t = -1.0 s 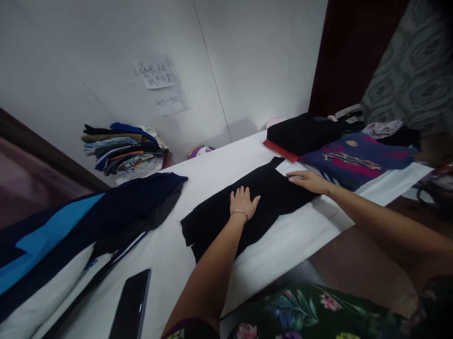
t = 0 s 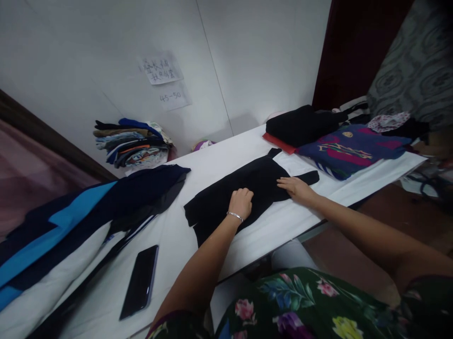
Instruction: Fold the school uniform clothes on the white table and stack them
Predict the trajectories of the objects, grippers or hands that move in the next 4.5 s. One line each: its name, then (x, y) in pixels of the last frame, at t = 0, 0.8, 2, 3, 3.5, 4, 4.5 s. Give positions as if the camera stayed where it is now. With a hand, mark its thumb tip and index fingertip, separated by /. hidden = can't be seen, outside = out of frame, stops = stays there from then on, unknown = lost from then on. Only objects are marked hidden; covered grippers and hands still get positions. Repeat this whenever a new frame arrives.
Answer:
left hand: (248, 199)/(252, 196) (247, 201)/(252, 195) (242, 180)/(241, 177) (228, 182)/(228, 184) (254, 183)/(242, 178) stops
right hand: (285, 188)/(275, 187) (311, 176)/(307, 173) (274, 183)/(271, 174) (256, 180)/(255, 173) (255, 174)/(256, 168) (264, 160)/(268, 157) (250, 175)/(251, 170)

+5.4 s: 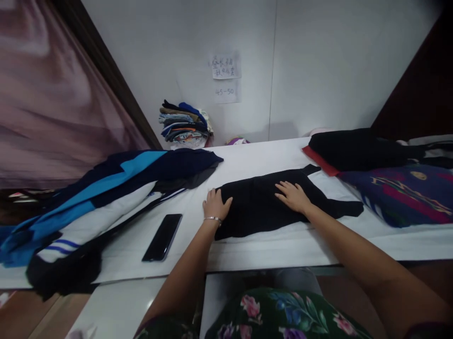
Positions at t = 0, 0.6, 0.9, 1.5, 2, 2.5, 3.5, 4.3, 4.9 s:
black and white uniform top: (270, 202) (271, 201) (269, 202) (259, 200) stops
left hand: (230, 198)/(222, 190) (218, 195)/(223, 199) (225, 199)/(223, 196) (210, 197)/(203, 193) (209, 210)/(203, 213) (206, 206)/(203, 210) (234, 206)/(229, 195) (253, 194)/(248, 186) (253, 193)/(248, 186)
right hand: (276, 194)/(275, 185) (277, 195)/(276, 186) (277, 194)/(276, 186) (263, 209)/(258, 198) (263, 210)/(259, 198) (263, 210)/(259, 198) (261, 209)/(258, 198) (292, 180)/(290, 172) (326, 183)/(324, 184)

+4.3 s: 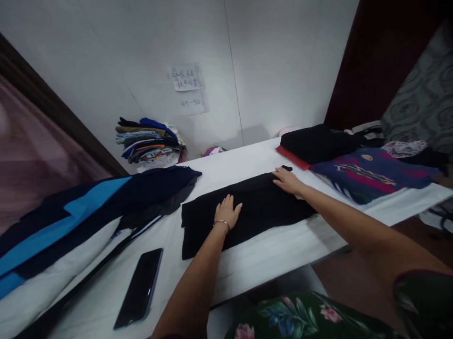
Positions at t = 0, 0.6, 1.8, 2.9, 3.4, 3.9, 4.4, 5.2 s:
left hand: (240, 205)/(234, 197) (240, 204)/(234, 197) (259, 212)/(264, 205) (198, 253)/(199, 247) (207, 246)/(209, 239) (198, 251)/(204, 246) (209, 243)/(213, 242) (207, 195)/(206, 196)
right hand: (274, 182)/(271, 174) (304, 179)/(302, 180) (321, 205)/(314, 200) (320, 210)/(316, 200) (298, 218)/(293, 216) (300, 218)/(298, 220) (281, 234)/(270, 226) (266, 176)/(264, 173)

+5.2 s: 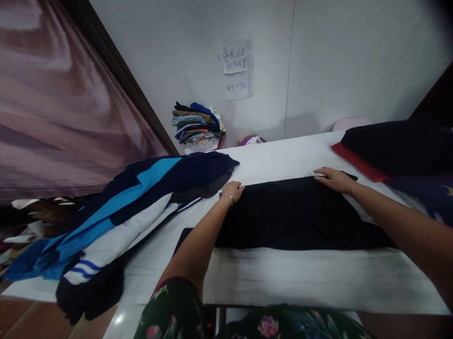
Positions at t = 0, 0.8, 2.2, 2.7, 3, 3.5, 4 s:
left hand: (243, 186)/(242, 186) (243, 188)/(241, 188) (257, 222)/(256, 209) (245, 255)/(248, 245) (237, 251)/(247, 240) (239, 239)/(242, 226) (227, 224)/(222, 215)
right hand: (315, 177)/(311, 173) (316, 177)/(320, 178) (327, 231)/(321, 210) (348, 258)/(334, 244) (346, 250)/(335, 246) (361, 230)/(352, 216) (350, 218)/(346, 203)

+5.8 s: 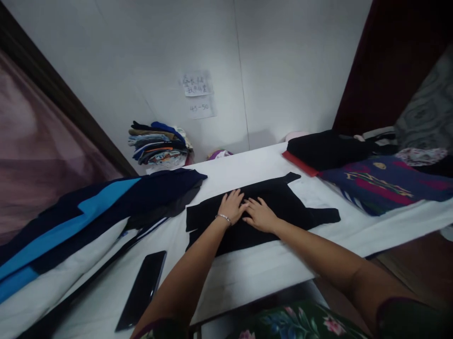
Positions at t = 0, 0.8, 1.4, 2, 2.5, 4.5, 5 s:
black and white uniform top: (253, 215) (252, 213) (251, 215) (251, 215) (259, 211) (295, 201) (298, 201)
left hand: (244, 202)/(242, 193) (243, 205)/(241, 198) (210, 213)/(203, 208) (200, 219)/(205, 224) (220, 194)/(219, 193) (310, 180)/(296, 181) (306, 193)/(293, 183)

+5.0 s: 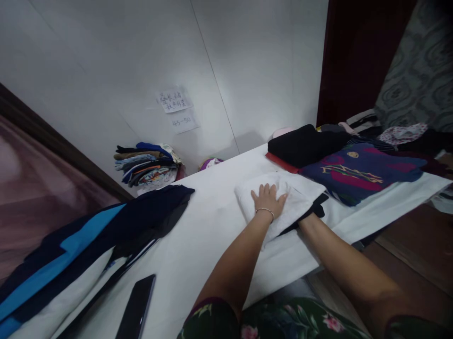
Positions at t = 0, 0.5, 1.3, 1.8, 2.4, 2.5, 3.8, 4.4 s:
left hand: (284, 194)/(274, 185) (289, 200)/(278, 188) (243, 176)/(242, 180) (241, 185)/(240, 189) (267, 197)/(265, 189) (267, 196)/(264, 189) (250, 202)/(245, 202) (248, 204)/(249, 205)

